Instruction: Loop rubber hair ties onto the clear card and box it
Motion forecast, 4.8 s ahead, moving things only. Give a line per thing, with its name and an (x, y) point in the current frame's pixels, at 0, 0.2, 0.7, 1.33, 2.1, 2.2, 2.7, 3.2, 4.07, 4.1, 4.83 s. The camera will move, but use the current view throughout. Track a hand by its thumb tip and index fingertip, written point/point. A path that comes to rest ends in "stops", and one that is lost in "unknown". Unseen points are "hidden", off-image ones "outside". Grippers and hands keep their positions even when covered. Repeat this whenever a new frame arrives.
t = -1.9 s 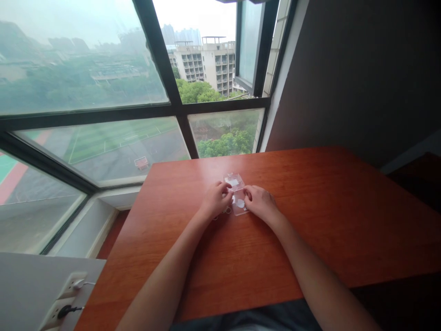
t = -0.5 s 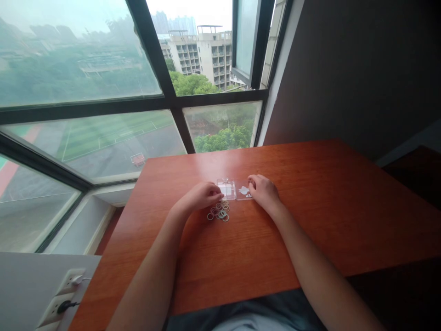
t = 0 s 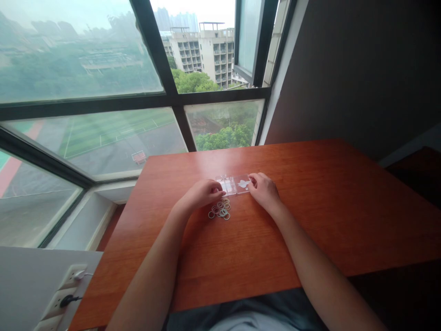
left hand: (225, 193)/(220, 198) (224, 193)/(221, 192) (219, 193)/(217, 191) (220, 194)/(220, 197) (223, 214)/(224, 212) (224, 209)/(225, 211) (219, 207)/(221, 205) (219, 211)/(219, 210) (218, 204)/(220, 205) (218, 204)/(220, 205) (214, 204)/(214, 208)
right hand: (252, 183)/(249, 180) (252, 183)/(249, 179) (253, 184)/(251, 179) (253, 185)/(251, 182) (250, 182)/(247, 176) (248, 184)/(244, 179) (241, 201)/(237, 201) (241, 200)/(239, 202) (243, 200)/(239, 201) (242, 200)/(239, 201) (240, 197)/(237, 198)

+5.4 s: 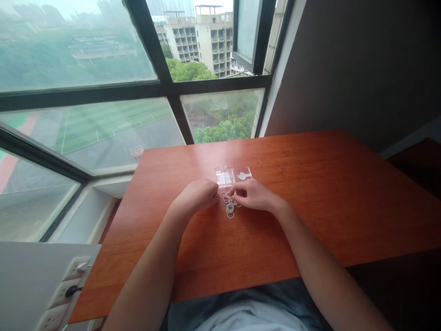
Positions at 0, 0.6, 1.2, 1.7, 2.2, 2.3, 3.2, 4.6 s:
pale rubber hair tie: hidden (228, 202) (238, 179) (234, 180) (233, 179) (233, 179) hidden hidden
left hand: (211, 197)/(211, 201) (214, 170)/(214, 170) (219, 173)/(220, 173) (235, 181)/(235, 182) (235, 180)/(234, 181) (235, 179)/(234, 180) (215, 170)/(216, 169) (215, 172)/(218, 171)
right hand: (235, 198)/(230, 198) (234, 205)/(230, 207) (239, 178)/(239, 178) (239, 180)/(238, 179) (239, 180)/(238, 178) (239, 180)/(238, 178) (235, 189)/(233, 189) (232, 198)/(231, 199)

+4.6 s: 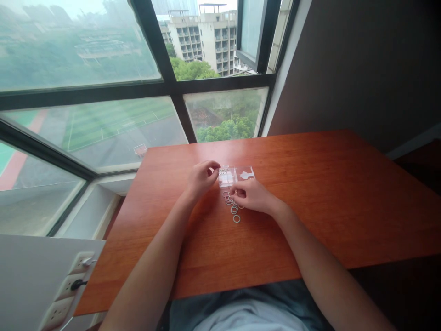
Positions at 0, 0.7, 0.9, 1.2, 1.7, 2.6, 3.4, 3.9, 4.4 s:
pale rubber hair tie: (229, 198) (235, 180) (235, 180) hidden hidden hidden hidden hidden hidden
pale rubber hair tie: hidden hidden hidden hidden hidden (234, 209) (236, 178) (236, 179) (230, 177)
left hand: (218, 171)/(220, 170) (235, 182)/(235, 184) (235, 182)/(235, 184) (219, 168)/(219, 169) (217, 169)/(218, 167) (216, 168)/(219, 166) (220, 170)/(222, 169) (237, 179)/(236, 181) (231, 177)/(230, 178)
right hand: (234, 197)/(233, 198) (239, 182)/(238, 181) (238, 182)/(238, 182) (238, 183)/(237, 182) (237, 186)/(236, 186) (239, 207)/(233, 208) (240, 181)/(237, 180) stops

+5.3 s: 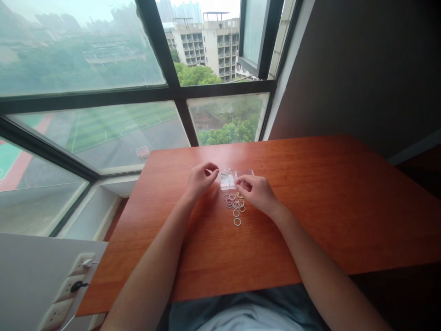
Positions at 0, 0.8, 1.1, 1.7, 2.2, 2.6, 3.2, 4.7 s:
pale rubber hair tie: (236, 213) (236, 213) (235, 210) (236, 198) (238, 199) (238, 200) (240, 186) hidden
left hand: (218, 171)/(218, 172) (220, 172)/(221, 173) (220, 172)/(221, 173) (221, 173)/(222, 173) (221, 173)/(222, 174) (221, 173)/(222, 174) (226, 176)/(227, 177) (219, 174)/(220, 173)
right hand: (239, 187)/(237, 187) (239, 209)/(236, 212) (237, 207)/(236, 210) (239, 199)/(237, 201) (241, 199)/(239, 201) (241, 202)/(239, 204) (241, 187)/(243, 188) (241, 191)/(237, 191)

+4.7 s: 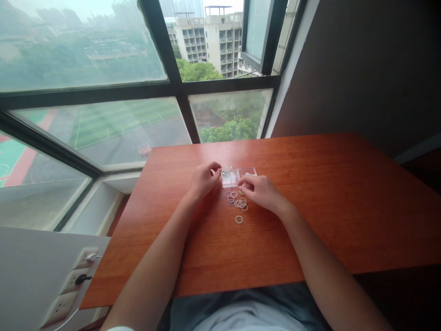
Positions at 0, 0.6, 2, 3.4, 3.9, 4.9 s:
pale rubber hair tie: (232, 201) (232, 201) (237, 194) (239, 183) hidden hidden
left hand: (220, 171)/(221, 171) (222, 172)/(223, 171) (223, 175)/(227, 173) (238, 182)/(237, 183) (220, 167)/(219, 168) (219, 169)/(222, 167)
right hand: (242, 189)/(239, 188) (234, 202)/(236, 207) (240, 196)/(239, 198) (243, 182)/(243, 182) (244, 183)/(242, 183) (241, 213)/(237, 216)

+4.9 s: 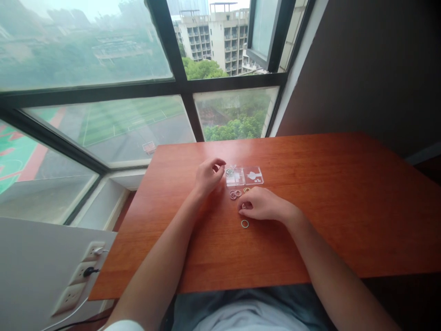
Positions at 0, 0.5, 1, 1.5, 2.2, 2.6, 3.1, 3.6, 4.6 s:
pale green rubber hair tie: (245, 223) (241, 209) (239, 207) (238, 194) (242, 193) (247, 180) (244, 178) (243, 178) hidden
left hand: (223, 167)/(226, 166) (224, 168)/(227, 167) (223, 169)/(228, 167) (224, 169)/(229, 167) (224, 169)/(229, 167) (227, 170)/(231, 169) (240, 180)/(242, 181) (239, 179)/(241, 181) (226, 169)/(227, 168)
right hand: (245, 212)/(241, 215) (242, 204)/(242, 207) (242, 203)/(242, 205) (241, 193)/(240, 194) (246, 194)/(244, 195) (250, 180)/(249, 179) (248, 180)/(248, 180) (248, 180)/(247, 177) (250, 182)/(247, 182)

